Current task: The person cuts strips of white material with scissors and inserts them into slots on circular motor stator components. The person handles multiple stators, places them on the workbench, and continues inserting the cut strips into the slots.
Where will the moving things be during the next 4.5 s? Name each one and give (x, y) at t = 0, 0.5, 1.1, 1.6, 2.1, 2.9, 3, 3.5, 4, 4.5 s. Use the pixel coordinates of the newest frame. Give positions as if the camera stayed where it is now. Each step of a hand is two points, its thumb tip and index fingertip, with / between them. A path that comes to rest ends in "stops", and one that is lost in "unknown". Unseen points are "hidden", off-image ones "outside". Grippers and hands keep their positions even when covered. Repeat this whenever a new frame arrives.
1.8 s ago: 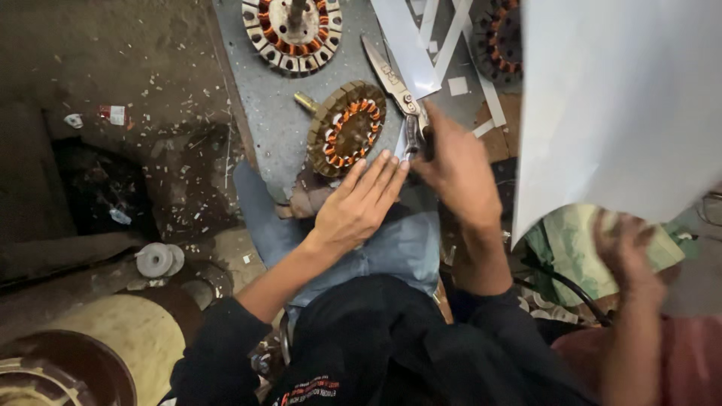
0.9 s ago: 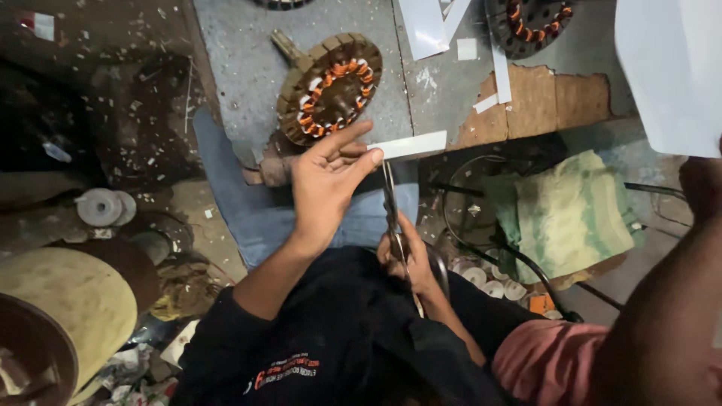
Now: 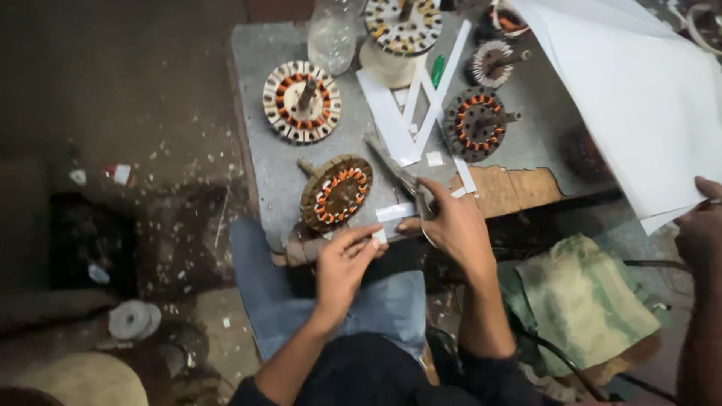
brass-colored stator with copper windings: (337, 193) (337, 193) (360, 217) (366, 234) (371, 237) (371, 240) (371, 243) (370, 240) (380, 272) (374, 248)
small white insulation piece: (379, 236) (402, 247) (419, 247) (391, 238) (390, 242) (380, 247) (381, 248) hidden hidden hidden
left hand: (375, 243)/(377, 228) (396, 246)/(387, 222) (363, 234)/(356, 203) (375, 247)/(372, 218) (376, 248)/(373, 220) (375, 259)/(372, 228) (377, 260)/(373, 229) (379, 257)/(373, 227) (389, 280)/(379, 251) (372, 250)/(352, 224)
right hand: (406, 232)/(426, 185) (408, 250)/(409, 243) (418, 253)/(431, 239) (396, 242)/(396, 238) (397, 237)/(395, 239) (388, 248)/(380, 248) (386, 246)/(381, 247) (390, 245)/(385, 241) (389, 266)/(396, 246) (389, 247)/(397, 224)

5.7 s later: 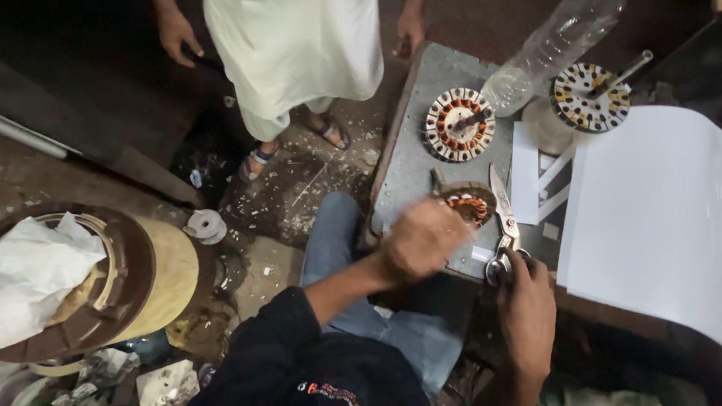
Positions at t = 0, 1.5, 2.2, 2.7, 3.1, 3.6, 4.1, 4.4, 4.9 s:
brass-colored stator with copper windings: (465, 204) (465, 204) (465, 204) (465, 204) (475, 217) (464, 245) (465, 251) stops
large silver scissors: (509, 228) (435, 333) (484, 318) (509, 234) stops
white insulation strip: (483, 255) (476, 272) (488, 241) stops
small white insulation piece: hidden hidden (457, 271) (464, 281) (471, 278) (482, 273) (477, 266) stops
left hand: (471, 232)/(479, 222) (458, 269)/(458, 246) (452, 271)/(459, 258) (455, 284)/(460, 267) (482, 216)/(465, 161) (452, 259)/(464, 232) (458, 270)/(470, 236) (460, 265)/(474, 244) (455, 268)/(477, 243)
right hand: (504, 274)/(511, 248) (411, 364)/(438, 317) (453, 329)/(500, 298) (480, 296)/(494, 278) (507, 286)/(519, 277) (479, 279)/(487, 278) (474, 271)/(484, 269) (480, 282)/(486, 268) (474, 278)/(484, 262)

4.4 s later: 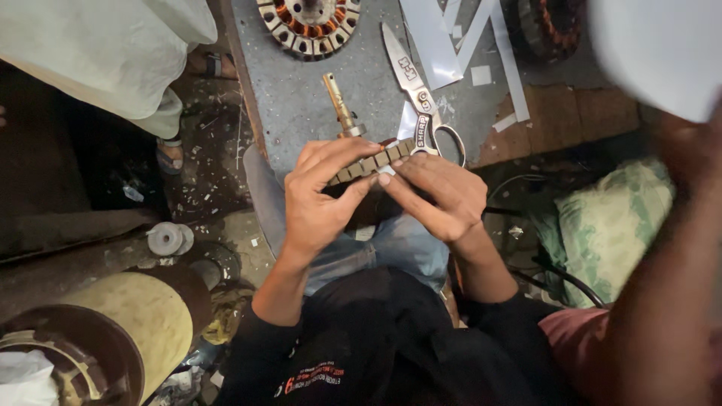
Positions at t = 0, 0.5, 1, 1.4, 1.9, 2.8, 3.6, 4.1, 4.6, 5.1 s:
brass-colored stator with copper windings: (370, 162) (371, 166) (372, 173) (378, 161) (370, 168) (371, 195) (378, 197) (347, 151) (327, 96) (327, 96)
large silver scissors: (422, 100) (422, 100) (422, 100) (422, 100) (422, 100) (422, 100) (422, 100) (422, 100) (428, 100) (488, 180)
white insulation strip: (407, 120) (407, 120) (407, 120) (407, 120) (407, 120) (407, 120) (407, 120) (407, 120) (407, 120) (407, 176)
left hand: (372, 179)/(370, 149) (370, 184)/(372, 146) (378, 187)/(373, 151) (375, 184)/(370, 146) (370, 183)/(365, 148) (378, 209)/(365, 181) (359, 213)/(360, 183) (348, 148)/(350, 120) (412, 171)/(413, 142) (396, 203)/(410, 182)
right hand: (396, 188)/(388, 175) (389, 186)/(385, 168) (403, 195)/(385, 179) (401, 183)/(382, 167) (385, 178)/(393, 158) (376, 192)/(386, 178) (378, 202)/(393, 183) (414, 181)/(433, 137) (434, 153)/(445, 99) (450, 208)/(492, 171)

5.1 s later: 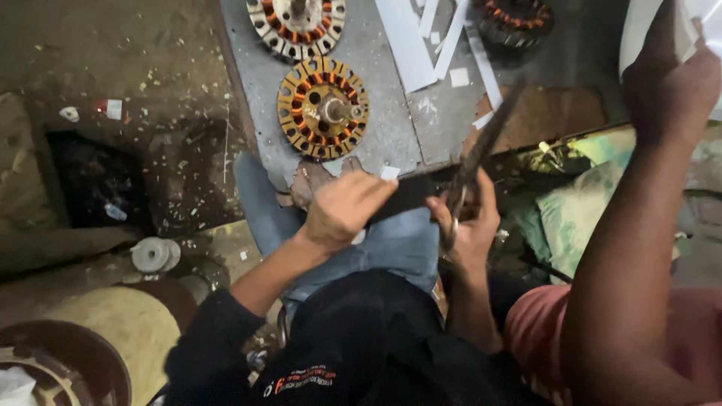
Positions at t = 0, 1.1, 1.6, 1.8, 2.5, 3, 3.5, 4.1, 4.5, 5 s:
large silver scissors: (465, 175) (398, 188) (409, 74) (399, 89) stops
white insulation strip: (389, 174) (380, 97) stops
small white insulation piece: hidden (359, 163) (365, 166) (374, 173) (387, 169) (404, 173) (380, 154) hidden hidden hidden
left hand: (379, 199)/(392, 178) (358, 170)/(359, 150) (357, 170)/(358, 158) (367, 178)/(367, 166) (372, 177)/(366, 155) (324, 100)/(320, 76) (331, 131)/(338, 108) (336, 134)/(339, 103) (337, 175)/(317, 139) (336, 171)/(329, 131)
right hand: (431, 205)/(469, 168) (397, 237)/(411, 185) (417, 131)/(422, 103) (382, 178)/(384, 167) (401, 169)/(399, 165) (414, 172)/(412, 168) (391, 156)/(387, 148) (349, 150)/(351, 139) stops

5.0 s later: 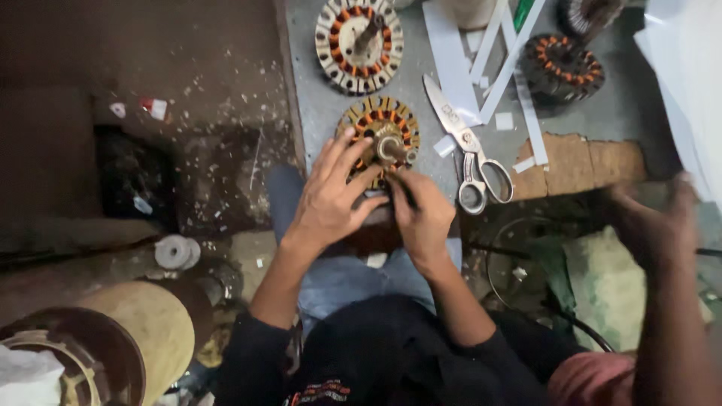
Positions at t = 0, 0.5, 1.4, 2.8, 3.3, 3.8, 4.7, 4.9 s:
large silver scissors: (466, 140) (468, 127) (435, 242) (467, 127) stops
white insulation strip: (444, 145) (444, 145) (426, 182) (431, 217) (430, 186) hidden hidden hidden
left hand: (380, 201)/(380, 163) (427, 214)/(420, 197) (399, 189)/(397, 173) (410, 223)/(408, 210) (366, 175)/(338, 137) (369, 162)/(347, 137) (390, 182)/(377, 160) (387, 178)/(379, 160)
right hand: (392, 181)/(397, 169) (463, 182)/(470, 150) (415, 279)/(435, 235) (431, 221)/(432, 211) (425, 191)/(428, 185) (393, 179)/(396, 168) (419, 154)/(420, 149) (430, 159)/(431, 151)

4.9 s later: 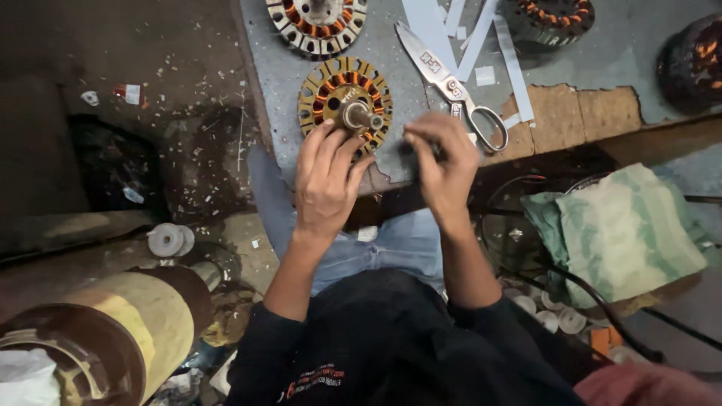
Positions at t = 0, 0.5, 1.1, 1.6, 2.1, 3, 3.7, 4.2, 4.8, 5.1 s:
brass-colored stator with copper windings: (345, 107) (347, 107) (348, 109) (341, 118) (338, 125) (332, 142) (345, 117) (578, 18) (576, 24) (576, 24)
dark gray stator with copper windings: (548, 18) (548, 18) (548, 18) (548, 18) (548, 18) (548, 18) (598, 49) (644, 185) (414, 152) (358, 124)
left hand: (368, 158)/(356, 138) (362, 152)/(357, 137) (361, 153)/(362, 139) (295, 162)/(262, 143) (363, 130)/(368, 93) (344, 134)/(344, 115) (376, 103)/(378, 90) (654, 4)/outside (433, 171)/(427, 127) (369, 128)/(346, 99)
right hand: (412, 134)/(412, 125) (382, 142)/(383, 127) (379, 161)/(413, 108) (335, 158)/(326, 150) (383, 152)/(382, 136) (463, 109)/(474, 86) (633, 49)/(658, 23) (678, 195)/(709, 182) (447, 100)/(414, 90) (414, 120)/(421, 98)

